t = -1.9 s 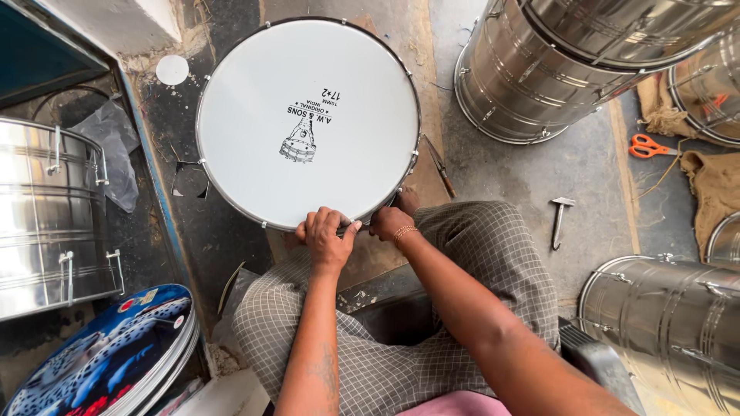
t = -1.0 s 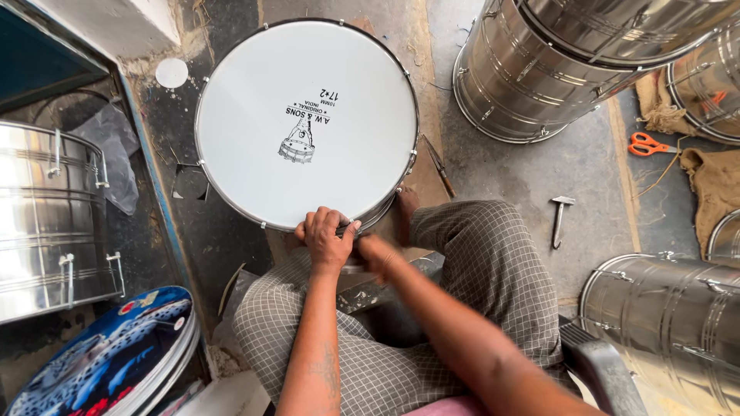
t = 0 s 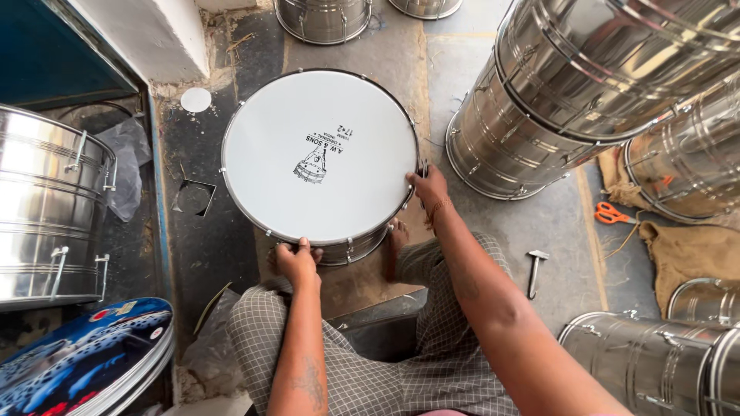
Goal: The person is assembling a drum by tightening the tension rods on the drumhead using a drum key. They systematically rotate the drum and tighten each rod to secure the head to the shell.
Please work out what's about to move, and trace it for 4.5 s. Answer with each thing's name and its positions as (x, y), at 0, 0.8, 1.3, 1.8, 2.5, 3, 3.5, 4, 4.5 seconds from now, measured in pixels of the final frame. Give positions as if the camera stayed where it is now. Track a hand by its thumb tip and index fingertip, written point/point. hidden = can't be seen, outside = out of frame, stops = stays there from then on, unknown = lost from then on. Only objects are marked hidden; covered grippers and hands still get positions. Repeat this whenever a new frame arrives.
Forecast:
steel drum with white printed head: (320, 157) (333, 159) (336, 163) (341, 161) (343, 164) (339, 153) (339, 149) stops
metal tightening wrench: (423, 171) (387, 250) (385, 244) (362, 246) (358, 256) (351, 272) (351, 270) (351, 268) (358, 252)
small metal drum key: (316, 237) (351, 238) stops
left hand: (303, 238)/(298, 241) (363, 245)/(350, 236) (357, 244)/(351, 234) (348, 232)/(348, 229) (347, 233)/(347, 230) (359, 240)/(351, 236) stops
right hand: (407, 176)/(416, 177) (386, 261)/(385, 261) (378, 252)/(381, 252) (360, 255)/(363, 254) (361, 259)/(364, 257) (345, 283)/(342, 284) (360, 278)/(354, 269) (346, 279)/(345, 275) (370, 256)/(369, 250)

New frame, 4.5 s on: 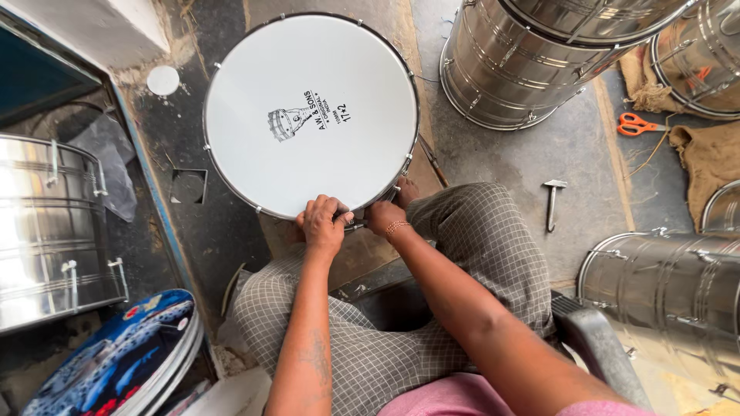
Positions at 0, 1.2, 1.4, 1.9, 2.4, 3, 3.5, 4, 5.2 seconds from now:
metal tightening wrench: (360, 224) (367, 238) (348, 236) (364, 228) (357, 241) (360, 227) (350, 234) (363, 226) (375, 225)
right hand: (372, 226)/(371, 219) (364, 254)/(368, 251) (338, 244)/(339, 239) (375, 219)/(379, 217) (354, 250)/(352, 246) (373, 226)/(377, 226) (342, 246)/(340, 244) (376, 230)/(375, 224) (370, 237)/(374, 242)

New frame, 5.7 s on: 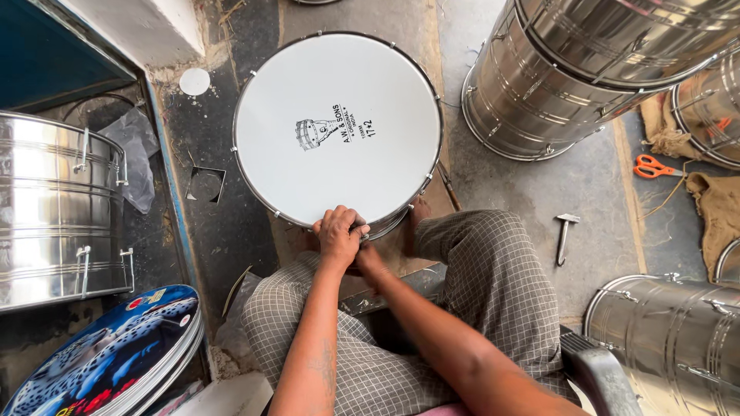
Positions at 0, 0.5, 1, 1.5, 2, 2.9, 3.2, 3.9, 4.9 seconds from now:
metal tightening wrench: (384, 242) (383, 243) (379, 245) (376, 247) (369, 245) (358, 243) (364, 242) (379, 241) (381, 243)
right hand: (347, 247)/(344, 247) (380, 253)/(379, 258) (350, 251)/(347, 253) (370, 269)/(373, 269) (361, 255)/(362, 255) (348, 256)/(344, 255) (353, 232)/(340, 233) (373, 249)/(376, 258) (375, 264)/(379, 267)

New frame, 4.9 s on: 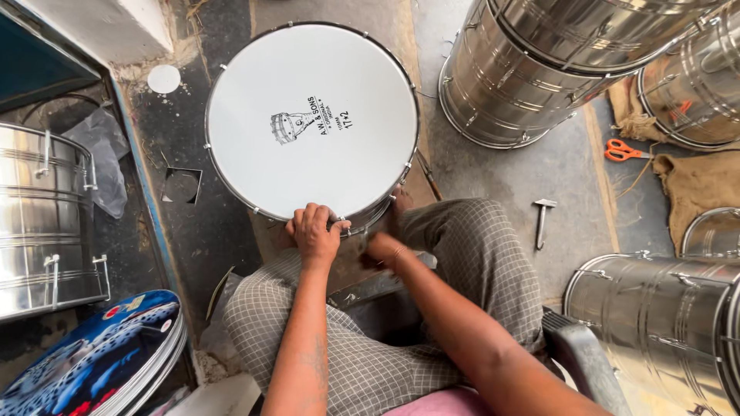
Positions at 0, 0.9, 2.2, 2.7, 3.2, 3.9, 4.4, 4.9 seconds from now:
metal tightening wrench: (364, 237) hidden (350, 243) (359, 241) (369, 239) (349, 241) (362, 239) (357, 240)
right hand: (360, 258)/(364, 261) (368, 233)/(371, 234) (344, 255)/(342, 256) (337, 235)/(334, 237) (364, 249)/(363, 254) (342, 240)/(342, 240) (359, 248)/(358, 254) (333, 236)/(331, 234)

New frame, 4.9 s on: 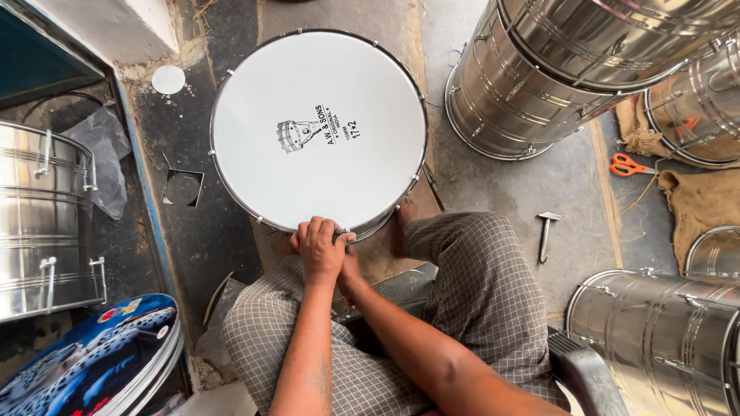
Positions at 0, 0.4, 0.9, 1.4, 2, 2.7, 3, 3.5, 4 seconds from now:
small metal drum key: (340, 232) (339, 227) (339, 231) (340, 233) (340, 227) (340, 227) (339, 230) (262, 237) hidden
left hand: (355, 232)/(336, 230) (353, 229)/(334, 228) (354, 230)/(335, 229) (353, 233)/(334, 233) (354, 230)/(336, 228) (354, 231)/(336, 229) (354, 230)/(336, 229) (280, 221)/(267, 225) (318, 222)/(314, 226)
right hand: (334, 242)/(332, 241) (367, 243)/(364, 236) (340, 259)/(338, 255) (352, 266)/(357, 258) (369, 239)/(372, 239) (334, 239)/(334, 237) (329, 251)/(339, 242) (377, 255)/(379, 248) (405, 146)/(416, 148)

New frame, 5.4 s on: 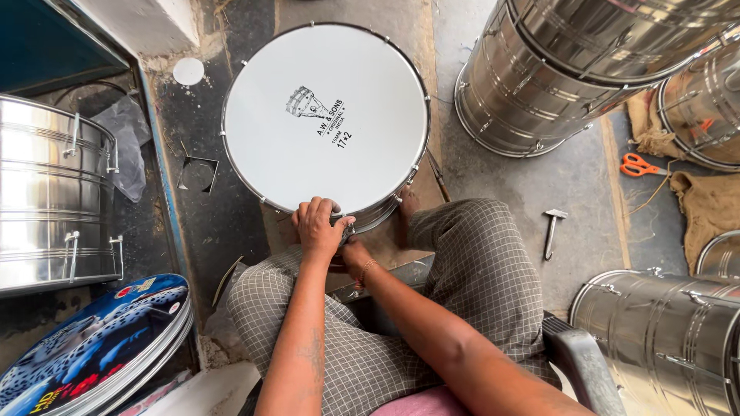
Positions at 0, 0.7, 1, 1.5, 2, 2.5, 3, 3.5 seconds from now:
steel drum with white printed head: (326, 120) (326, 116) (327, 119) (344, 111) (319, 108) (328, 99) (322, 126) (322, 126)
metal tightening wrench: (347, 235) (355, 238) (358, 240) (364, 242) (358, 242) (353, 242) (347, 242) (342, 242)
left hand: (354, 221)/(337, 212) (356, 218)/(339, 210) (355, 219)/(339, 213) (364, 207)/(344, 203) (365, 200)/(347, 196) (364, 199)/(347, 193) (343, 217)/(329, 211) (347, 223)/(333, 214)
right hand: (333, 248)/(335, 241) (335, 228)/(329, 230) (369, 226)/(375, 224) (360, 222)/(352, 230) (364, 215)/(354, 221) (365, 216)/(363, 223) (347, 227)/(342, 246) (336, 250)/(334, 246)

